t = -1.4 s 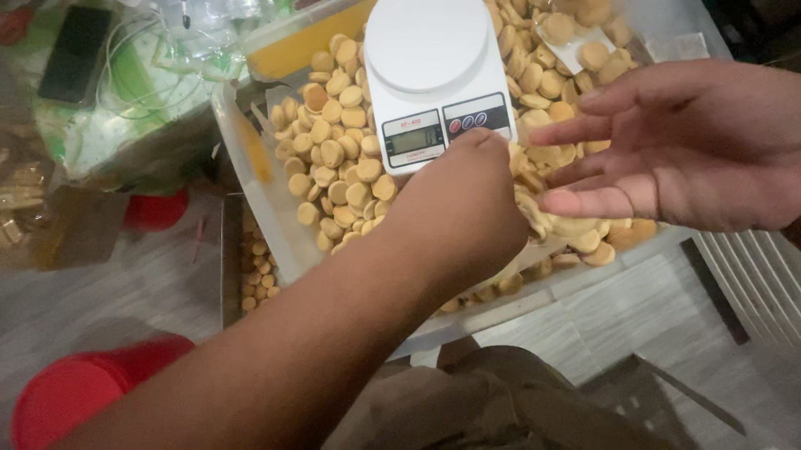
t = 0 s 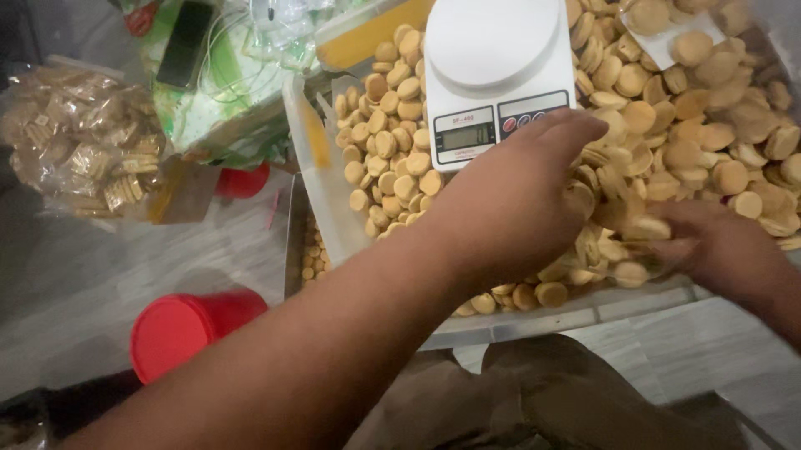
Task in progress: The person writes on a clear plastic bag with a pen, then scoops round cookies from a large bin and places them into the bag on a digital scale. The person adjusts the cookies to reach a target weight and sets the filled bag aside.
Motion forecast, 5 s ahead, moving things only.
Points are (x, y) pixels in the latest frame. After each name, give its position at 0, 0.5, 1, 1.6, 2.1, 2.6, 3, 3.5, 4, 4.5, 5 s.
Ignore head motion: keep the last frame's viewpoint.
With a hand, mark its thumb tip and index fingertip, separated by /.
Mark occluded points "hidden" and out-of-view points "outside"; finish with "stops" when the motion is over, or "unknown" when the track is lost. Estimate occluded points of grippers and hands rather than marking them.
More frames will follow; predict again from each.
clear plastic bag of round cookies: (601, 206) (609, 212) (616, 219) (584, 218) (609, 217) (612, 204) (620, 177) (573, 43) (530, 44) (532, 27) (532, 27)
white digital kitchen scale: (498, 72) (498, 72) (498, 72) (498, 72) (515, 83) (516, 85) (529, 88) (542, 89) stops
handful of round cookies: (648, 235) (774, 189) hidden hidden hidden hidden hidden hidden hidden hidden hidden
left hand: (572, 188)/(599, 116) (581, 193)/(609, 116) (585, 187)/(604, 114) (567, 170)/(589, 99) (489, 168)/(487, 135) (495, 156)/(477, 124) (481, 183)/(469, 146) (418, 243)/(414, 212) (399, 257)/(398, 221) (398, 273)/(399, 234) (397, 278)/(398, 239)
right hand: (651, 253)/(656, 228) (726, 149)/(679, 150) (685, 183)/(623, 162) (673, 297)/(641, 230) (681, 302)/(664, 276) (705, 279)/(688, 252) (710, 210)/(703, 201) (632, 166)/(618, 159) (618, 190)/(601, 177) (674, 225)/(665, 199) (639, 233)/(623, 223)

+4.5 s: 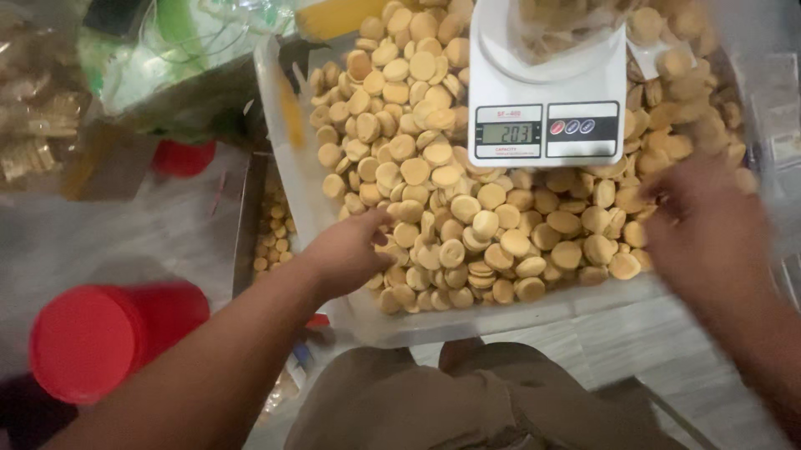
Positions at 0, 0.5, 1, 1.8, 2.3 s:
clear plastic bag of round cookies: (569, 25) (569, 25) (569, 25) (569, 25) outside
left hand: (389, 262)/(388, 221) (387, 267)/(385, 227) (470, 233)/(467, 175) (468, 246)/(482, 192) (457, 235)/(463, 187)
right hand: (660, 215)/(653, 191) (620, 222)/(603, 214) (612, 252)/(594, 241) (615, 35)/outside outside

